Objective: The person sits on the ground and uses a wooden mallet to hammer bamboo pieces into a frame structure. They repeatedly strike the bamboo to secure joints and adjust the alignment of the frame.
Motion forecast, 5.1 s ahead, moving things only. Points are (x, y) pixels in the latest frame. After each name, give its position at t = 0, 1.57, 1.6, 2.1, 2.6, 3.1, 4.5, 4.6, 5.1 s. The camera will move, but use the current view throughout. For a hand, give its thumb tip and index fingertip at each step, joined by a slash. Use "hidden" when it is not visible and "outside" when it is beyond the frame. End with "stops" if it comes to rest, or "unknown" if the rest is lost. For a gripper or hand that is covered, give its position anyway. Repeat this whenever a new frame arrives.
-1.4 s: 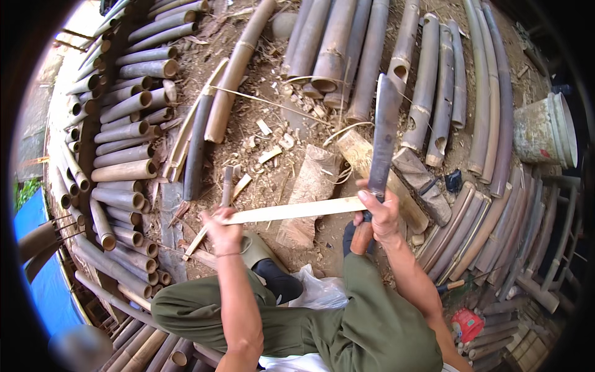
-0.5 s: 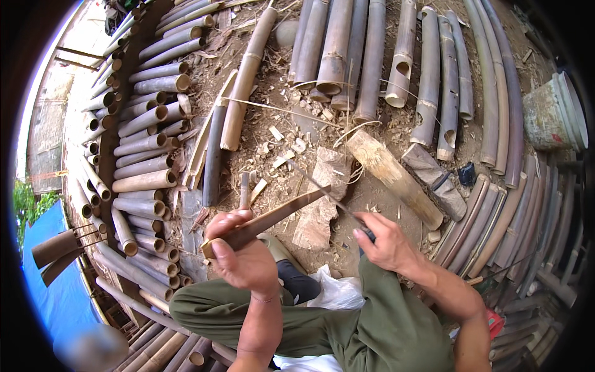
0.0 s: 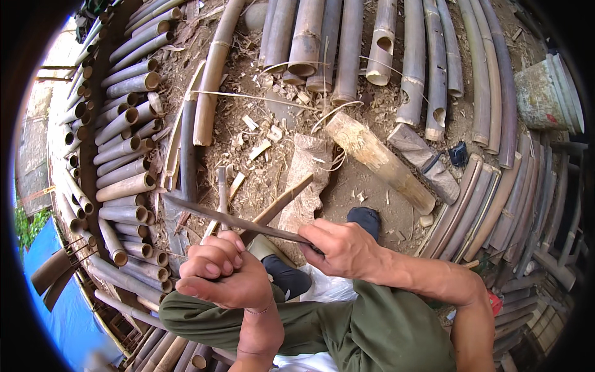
machete: (251, 226) (250, 235) (251, 233) (301, 214) (298, 182) (314, 186) (297, 180) (285, 186) (316, 175)
flat tapered bamboo strip: (270, 215) (276, 217) (276, 217) (271, 220) (264, 222) (253, 218) (270, 213) (267, 215) (239, 207)
left hand: (174, 289)/(212, 267) (216, 324)/(227, 278) (217, 325)/(226, 279) (208, 323)/(218, 279) (187, 313)/(205, 275) (178, 290)/(180, 231) (215, 325)/(226, 266) (208, 321)/(222, 261) (146, 265)/(167, 240)
right hand: (303, 246)/(311, 240) (315, 246)/(325, 239) (314, 250)/(323, 243) (319, 226)/(325, 221) (328, 204)/(333, 202) (327, 211)/(335, 202) (322, 210)/(327, 207) (323, 209)/(329, 206) (333, 202)/(341, 201)

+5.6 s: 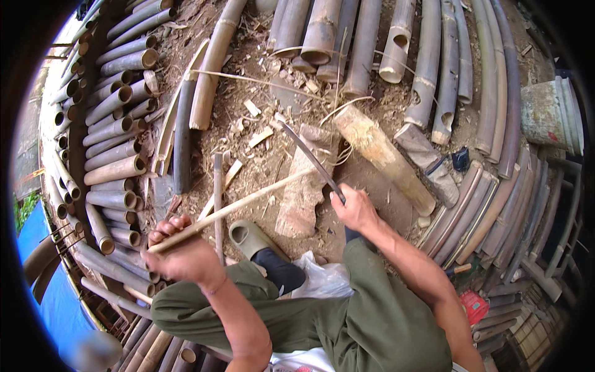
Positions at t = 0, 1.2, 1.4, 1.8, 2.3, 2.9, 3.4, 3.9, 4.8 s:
machete: (314, 161) (403, 203) (407, 210) (449, 260) (437, 295) hidden hidden hidden (432, 323)
flat tapered bamboo strip: (232, 207) (194, 206) (196, 199) stops
flat pale wooden chopping block: (305, 182) (305, 182) (305, 182) (305, 182) (305, 182) (262, 180) (211, 271) stops
dark notched wooden block: (427, 164) (427, 164) (427, 164) (427, 164) (427, 164) (427, 164) (427, 164) (429, 161) (439, 282)
small black object: (460, 159) (460, 159) (460, 159) (460, 159) (460, 159) (456, 153) (413, 262) hidden hidden
left hand: (140, 254)/(156, 234) (205, 199)/(184, 186) (230, 216)/(213, 206) (206, 211)/(199, 206) (298, 192)/(262, 159) (237, 213)/(226, 156) (195, 284)/(178, 257) (225, 216)/(220, 202) (329, 154)/(363, 119)
right hand: (333, 197)/(341, 201) (401, 241)/(403, 234) (401, 251)/(408, 239) (424, 291)/(445, 285) (415, 300)/(427, 310) (451, 169)/(452, 144) (402, 273)/(413, 257) (426, 182)/(447, 166) (410, 295)/(422, 283)

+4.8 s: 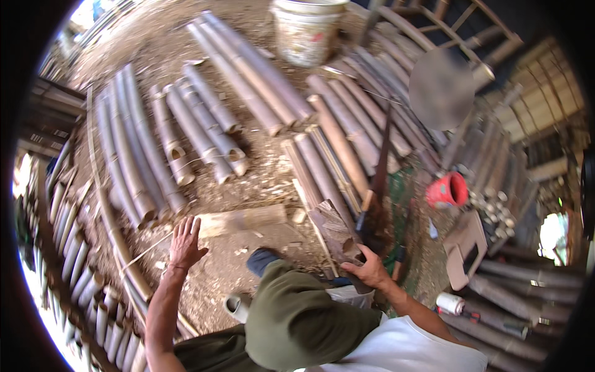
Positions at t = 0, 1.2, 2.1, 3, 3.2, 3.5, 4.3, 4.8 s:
flat tapered bamboo strip: (195, 340) (195, 340) (195, 340) (195, 340) (195, 340) (182, 329) (185, 272) (182, 268)
wooden club mallet: (237, 220) (155, 261) (138, 243) stops
dark notched wooden block: (338, 237) (399, 221) stops
dark bamboo tube with two holes: (212, 126) (212, 126) (189, 167) (214, 238) (212, 241) (218, 229) stops
left hand: (206, 251)/(197, 218) (153, 267)/(155, 253) (184, 264)/(173, 249) (207, 337)/(203, 340) (203, 348)/(196, 348) (203, 353)/(197, 350) (180, 294)/(178, 286) (189, 277)/(173, 271)
right hand: (343, 266)/(354, 246) (304, 204)/(302, 182) (258, 225)/(264, 194) (258, 197)/(238, 180) (256, 205)/(237, 190) (311, 221)/(296, 206) (369, 268)/(377, 250) (387, 244)/(405, 234)

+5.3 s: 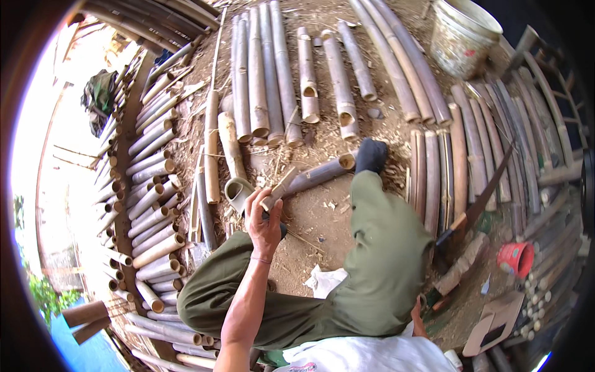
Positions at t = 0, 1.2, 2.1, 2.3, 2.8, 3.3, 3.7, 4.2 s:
flat tapered bamboo strip: (280, 189) (262, 187) (273, 178) (272, 177) (275, 152) (282, 149) (285, 149) (282, 144)
wooden club mallet: (231, 149) (227, 131) (438, 96) (434, 103) (368, 60) (272, 58) outside outside
left hand: (280, 202)/(269, 190) (270, 216)/(253, 204) (271, 188)/(262, 176) (270, 186)/(262, 174) (274, 144)/(269, 135) (286, 139)/(280, 127) (287, 139)/(282, 127) (284, 126)/(279, 119)
right hand: (394, 300)/(398, 291) (221, 136)/(229, 145) (463, 184)/(438, 155) (457, 182)/(434, 157) (375, 150)/(384, 70) (330, 127)/(293, 53) (299, 73)/outside (280, 44)/outside

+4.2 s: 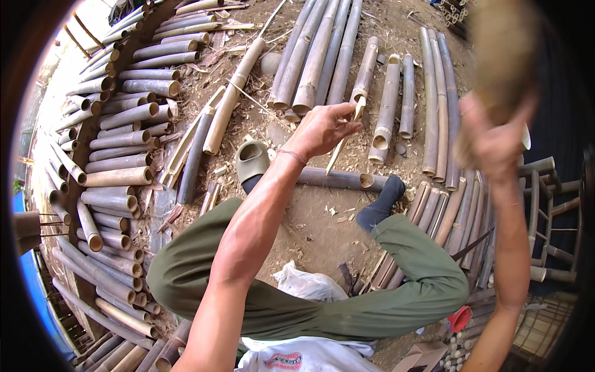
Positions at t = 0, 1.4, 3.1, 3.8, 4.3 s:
flat tapered bamboo strip: (343, 139) (303, 151) (340, 125) (328, 155) (324, 147)
wooden club mallet: (500, 70) (411, 205) (417, 42) (397, 110) (404, 114)
left hand: (361, 127)/(355, 116) (279, 110)/(297, 138) (362, 90)/(357, 110) (344, 121)/(346, 132) (349, 128)/(345, 140)
right hand: (467, 97)/(515, 56) (402, 249)/(416, 218) (446, 97)/(447, 56) (416, 171)/(422, 110) (406, 185)/(423, 118)

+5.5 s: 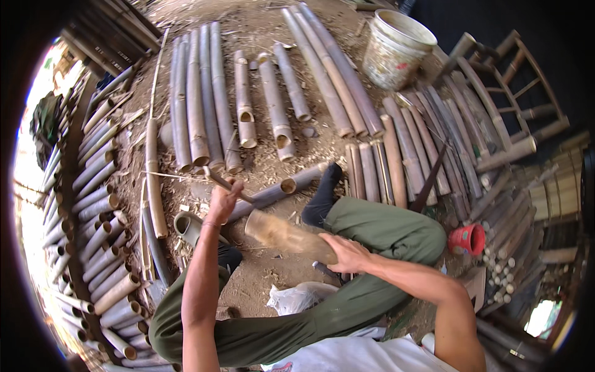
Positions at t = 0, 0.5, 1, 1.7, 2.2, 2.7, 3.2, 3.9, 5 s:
wooden club mallet: (293, 238) (277, 254) (277, 254) (277, 254) (277, 254) (277, 254) (283, 251) (282, 254) (125, 182)
slim split bamboo tube: (382, 174) (382, 174) (382, 174) (385, 183) (400, 169) (143, 106) (158, 235) (179, 224) (184, 219)
left hand: (241, 179)/(240, 186) (215, 170)/(225, 185) (207, 162)/(215, 180) (214, 162)/(222, 180) (333, 185)/(339, 128) (86, 106)/(78, 63) (130, 231)/(124, 232) (168, 214)/(157, 215) (176, 210)/(162, 208)
right hand: (327, 264)/(321, 230) (391, 183)/(395, 157) (385, 229)/(384, 225) (392, 233)/(392, 216) (431, 187)/(421, 182) (294, 210)/(288, 187) (313, 266)/(308, 242) (312, 266)/(313, 244) (139, 163)/(112, 178)

